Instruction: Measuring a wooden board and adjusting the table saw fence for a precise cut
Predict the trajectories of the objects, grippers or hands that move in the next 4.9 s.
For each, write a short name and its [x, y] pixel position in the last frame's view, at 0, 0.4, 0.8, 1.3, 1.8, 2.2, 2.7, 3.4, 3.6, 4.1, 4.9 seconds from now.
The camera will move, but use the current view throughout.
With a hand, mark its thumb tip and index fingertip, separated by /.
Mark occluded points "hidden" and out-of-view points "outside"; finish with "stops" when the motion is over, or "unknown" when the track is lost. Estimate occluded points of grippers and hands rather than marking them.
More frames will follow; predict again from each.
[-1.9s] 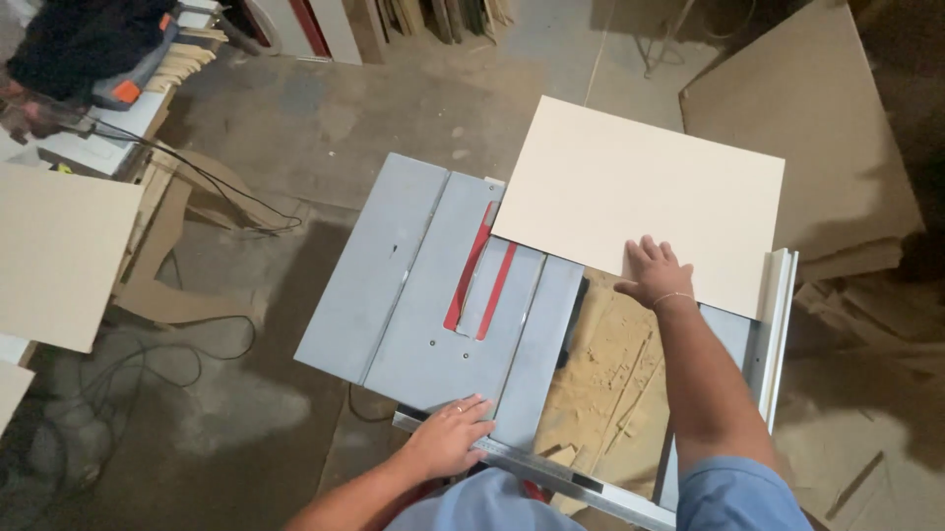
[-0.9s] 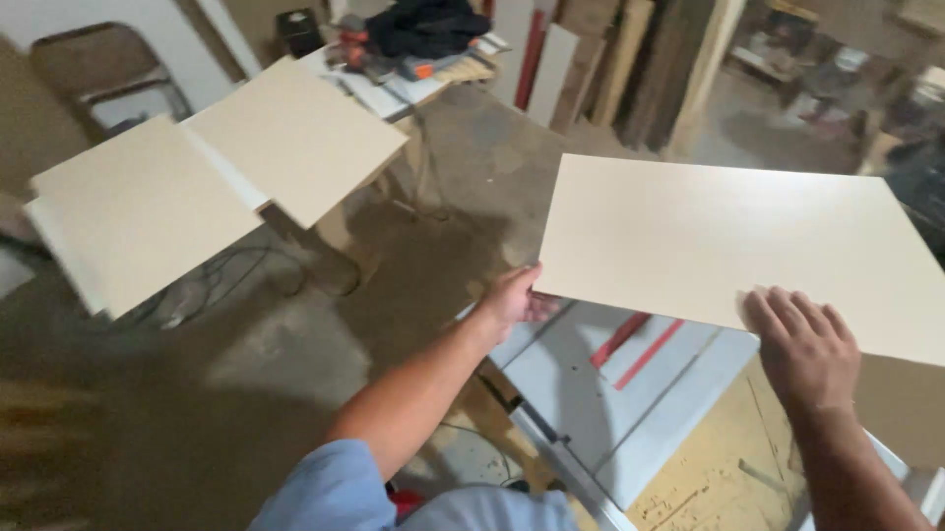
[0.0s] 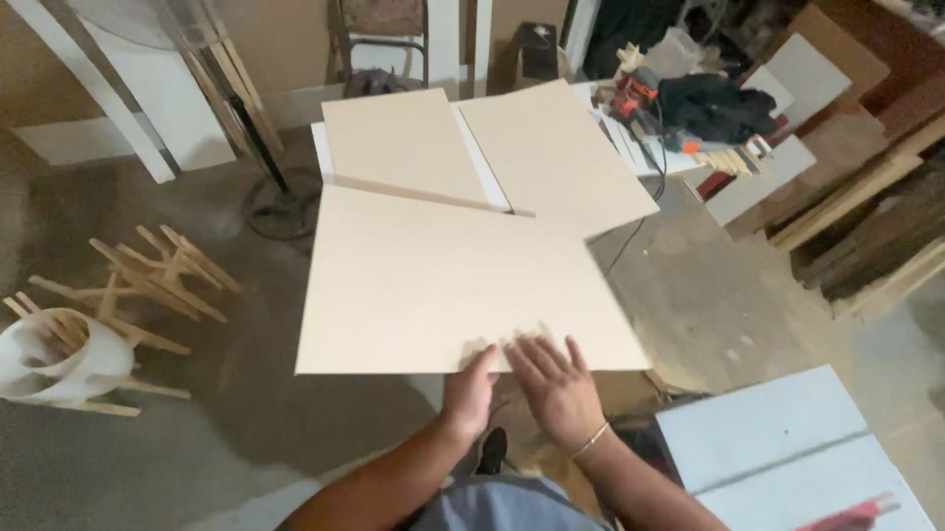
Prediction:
beige MDF board with a glossy cream face: [458, 280] [325, 192] [368, 187] [391, 203] [409, 168] [409, 168] [409, 168] [409, 168] [409, 168] [409, 168] hidden
beige MDF board with a glossy cream face: [558, 155] [558, 155] [558, 155] [553, 166] [578, 158] [627, 238] [690, 361] outside outside outside outside
left hand: [492, 349]/[493, 344] [292, 217]/[289, 229] [298, 175]/[288, 160] [321, 165]/[320, 178] [429, 151]/[429, 156] [530, 185]/[541, 203] [623, 269]/[623, 287] outside/[845, 510] outside outside outside/[632, 524]
right hand: [523, 372]/[507, 348] [571, 293]/[574, 296] [557, 226]/[566, 243] [563, 198]/[564, 224] [595, 208]/[589, 220] [634, 360]/[623, 367] outside outside outside outside outside

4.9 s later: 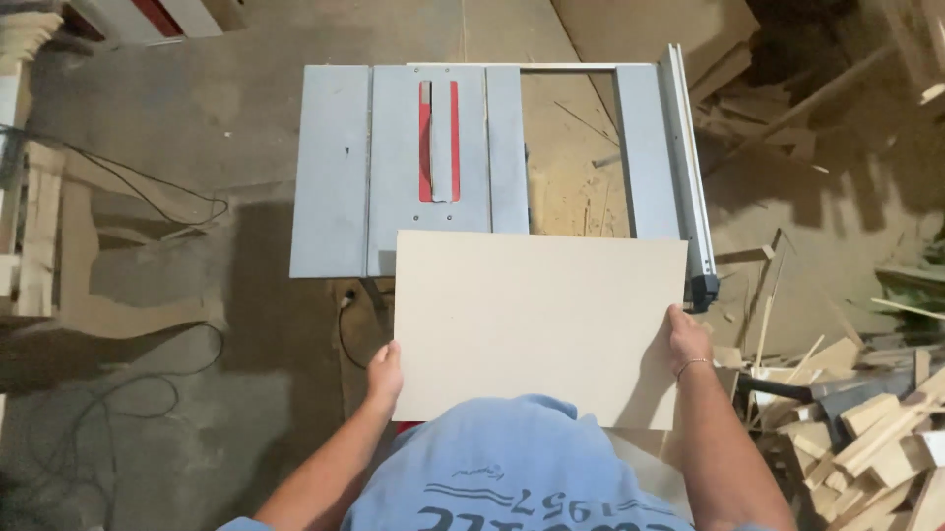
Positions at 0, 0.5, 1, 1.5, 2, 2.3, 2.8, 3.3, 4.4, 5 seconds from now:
beige MDF board with a glossy cream face: [537, 327] [553, 309] [561, 301] [563, 281] [558, 282] [558, 278] [563, 276] [566, 273] [560, 246] [557, 228]
left hand: [398, 340]/[398, 343] [427, 320]/[427, 327] [424, 315]/[426, 320] [438, 308]/[430, 288] [443, 305]/[430, 290] [453, 313]/[430, 289] [485, 378]/[493, 323] [486, 371]/[495, 317] [483, 342]/[493, 289] [482, 322]/[493, 271]
right hand: [674, 303]/[677, 311] [635, 326]/[657, 296] [613, 397]/[591, 343] [627, 370]/[599, 329] [634, 363]/[600, 322] [634, 362]/[601, 322] [635, 366]/[602, 323] [631, 363]/[603, 318] [622, 338]/[599, 292] [623, 319]/[596, 275]

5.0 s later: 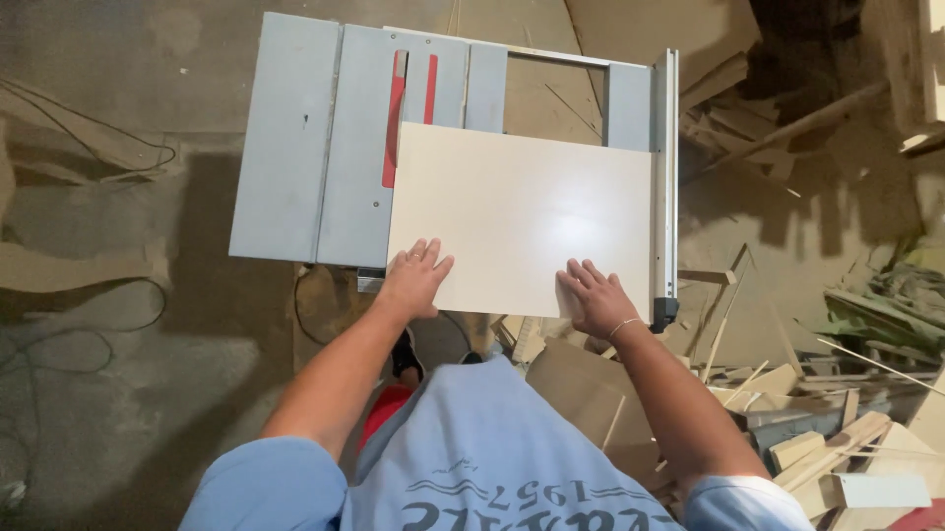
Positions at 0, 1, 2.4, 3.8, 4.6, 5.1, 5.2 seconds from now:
beige MDF board with a glossy cream face: [523, 221] [516, 183] [522, 161] [533, 115] [538, 99] [543, 86] [544, 82]
left hand: [432, 313]/[450, 259] [426, 277]/[446, 221] [444, 249]/[459, 197] [481, 196]/[468, 146] [494, 179]/[476, 127] [497, 166]/[480, 114] [498, 163]/[480, 111]
right hand: [578, 324]/[558, 275] [559, 290]/[553, 239] [509, 255]/[507, 226] [511, 210]/[508, 180] [516, 195]/[515, 165] [519, 181]/[517, 152] [519, 178]/[517, 149]

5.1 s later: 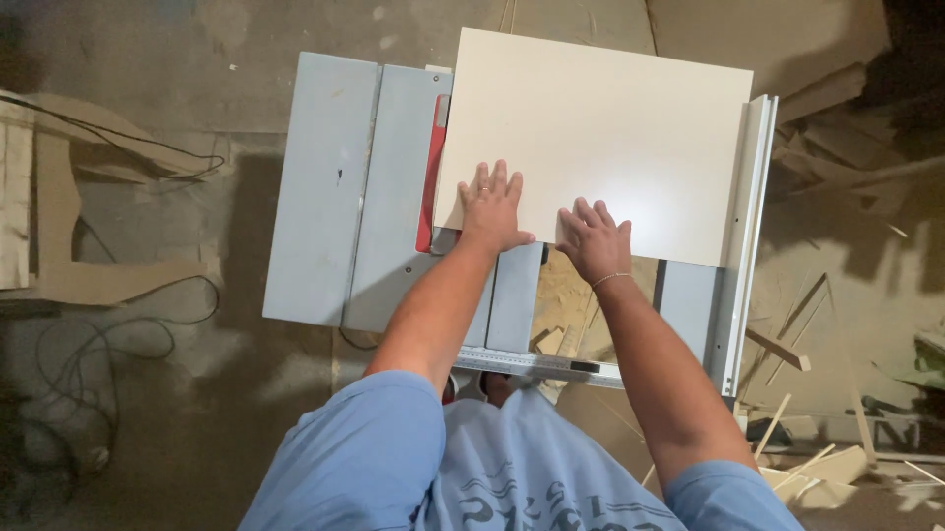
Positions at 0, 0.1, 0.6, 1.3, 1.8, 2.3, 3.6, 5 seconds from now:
beige MDF board with a glossy cream face: [594, 146] [595, 142] [600, 128] [602, 104] [605, 90] [605, 78] [612, 63] outside
left hand: [533, 239]/[518, 177] [534, 235]/[519, 173] [537, 221]/[522, 159] [543, 205]/[529, 141] [543, 187]/[532, 126] [542, 169]/[535, 112] [481, 359]/[480, 342] outside
right hand: [558, 245]/[559, 211] [559, 242]/[559, 209] [562, 228]/[563, 195] [565, 211]/[567, 178] [567, 192]/[568, 160] [568, 177]/[573, 146] [642, 90]/[638, 94] [297, 431]/[294, 395]

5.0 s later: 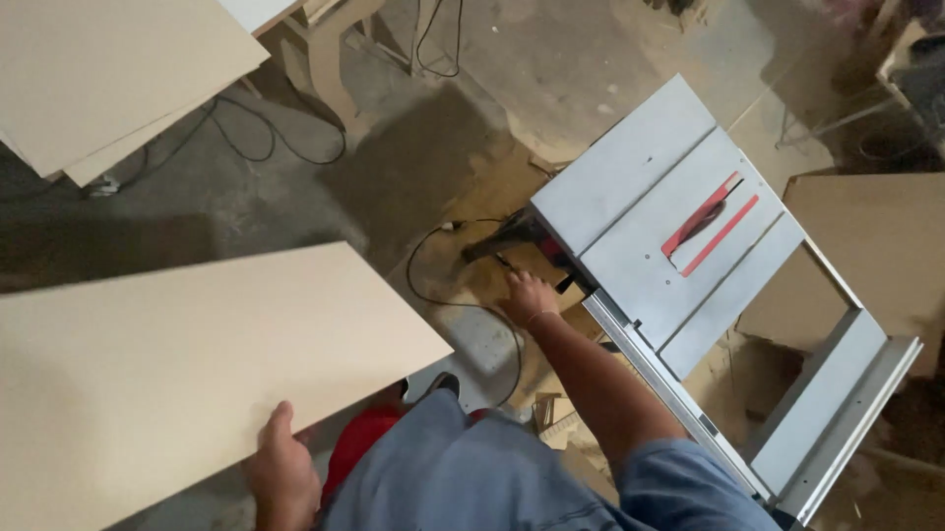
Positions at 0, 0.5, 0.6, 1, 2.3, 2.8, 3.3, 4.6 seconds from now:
beige MDF board with a glossy cream face: [192, 376] [233, 386] [241, 388] [271, 396] [615, 273] [668, 217] [646, 194] [684, 165]
right hand: [495, 300]/[506, 274] [541, 260]/[544, 237] [543, 264]/[548, 237] [475, 296]/[476, 291] [747, 362]/[723, 367] [785, 311]/[781, 318] [800, 335]/[767, 342] [832, 331]/[853, 328]

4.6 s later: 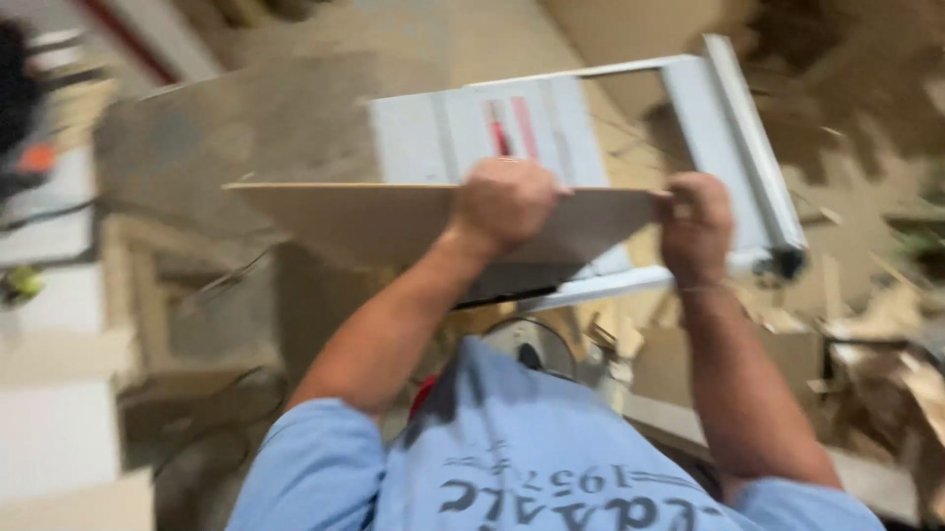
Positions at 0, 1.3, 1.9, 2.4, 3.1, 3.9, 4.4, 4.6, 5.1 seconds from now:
beige MDF board with a glossy cream face: [450, 232] [449, 247] [481, 219] [489, 246] [499, 240] [469, 297] [420, 271] [449, 179] [408, 260]
left hand: [557, 194]/[538, 199] [247, 211]/[248, 201] [302, 256]/[316, 258] [382, 276]/[288, 250] [365, 250]/[282, 245] [321, 293]/[336, 303] [280, 348]/[311, 339] [316, 323]/[345, 304] [336, 341]/[344, 350]
right hand: [660, 194]/[667, 185] [649, 213]/[671, 189] [658, 214]/[650, 226] [667, 237]/[660, 246] [676, 257]/[664, 273] [634, 265]/[626, 276] [592, 294]/[580, 296] [518, 268]/[506, 266] [494, 237]/[508, 253]

